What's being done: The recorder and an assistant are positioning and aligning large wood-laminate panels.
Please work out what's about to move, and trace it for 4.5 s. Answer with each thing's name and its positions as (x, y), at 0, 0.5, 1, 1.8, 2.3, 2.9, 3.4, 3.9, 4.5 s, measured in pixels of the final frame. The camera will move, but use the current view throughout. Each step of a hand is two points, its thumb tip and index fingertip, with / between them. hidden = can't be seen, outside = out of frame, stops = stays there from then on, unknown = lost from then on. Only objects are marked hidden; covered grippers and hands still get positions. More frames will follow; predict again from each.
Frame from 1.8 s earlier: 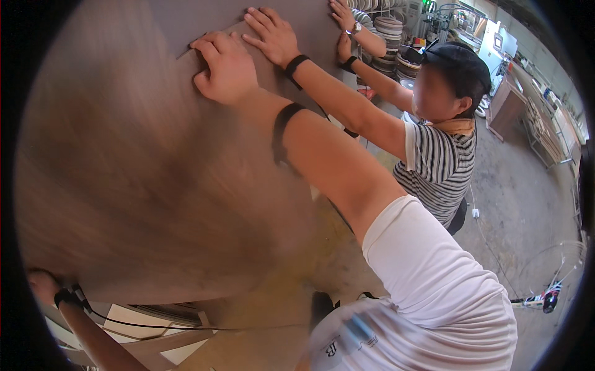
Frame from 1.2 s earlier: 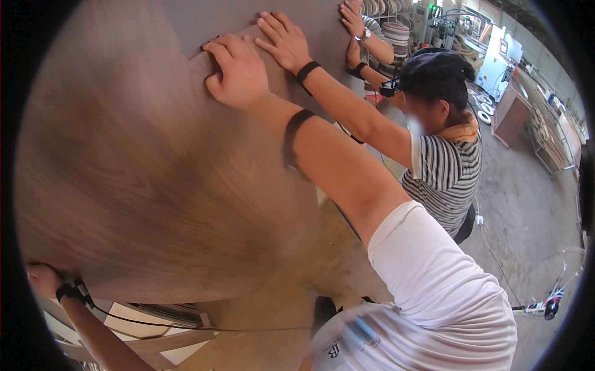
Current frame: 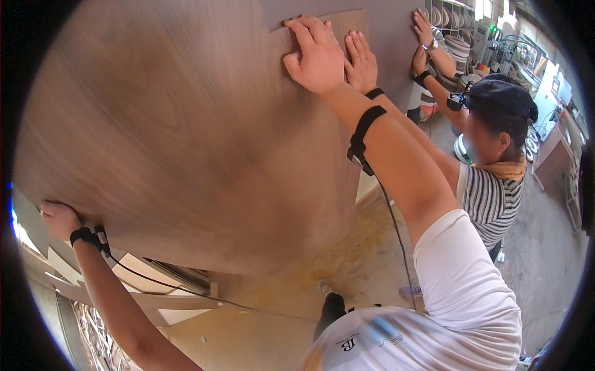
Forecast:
brown wood-grain laminate panel: (209, 128) (196, 151) (193, 180) (212, 123) (210, 124) (190, 139) (183, 165) (196, 151) (215, 117)
left hand: (43, 200)/(48, 199) (52, 199)/(48, 199) (44, 197)/(52, 200) (58, 187)/(59, 190) (49, 193)/(52, 198) (55, 199)/(47, 199) (53, 179)/(59, 184) (58, 167)/(60, 172) (56, 185)/(58, 188)
right hand: (296, 47)/(290, 22) (294, 49)/(289, 22) (311, 36)/(307, 14) (301, 46)/(295, 22) (293, 49)/(287, 23) (278, 53)/(274, 32) unknown

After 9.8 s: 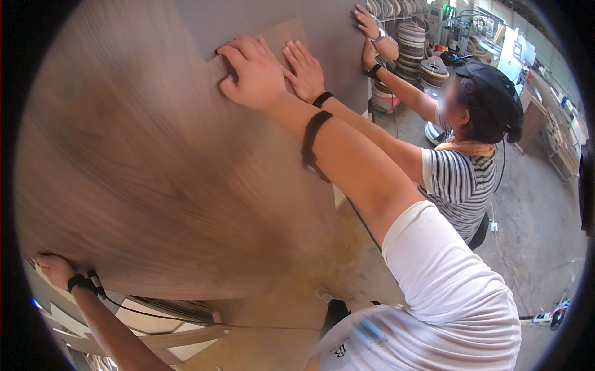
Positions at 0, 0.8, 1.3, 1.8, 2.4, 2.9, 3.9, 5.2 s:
brown wood-grain laminate panel: (175, 161) (167, 167) (170, 165) (172, 165) (172, 167) (168, 182) (160, 169) (183, 162)
left hand: (39, 253)/(41, 255) (43, 251)/(45, 252) (42, 251)/(45, 253) (42, 253)/(45, 255) (41, 254)/(43, 254) (57, 237)/(54, 237) (41, 246)/(43, 249) (41, 248)/(42, 251)
right hand: (229, 73)/(222, 49) (231, 79)/(221, 54) (231, 79)/(222, 55) (227, 80)/(220, 56) (231, 80)/(222, 55) (243, 71)/(233, 47) (233, 71)/(225, 48) unknown

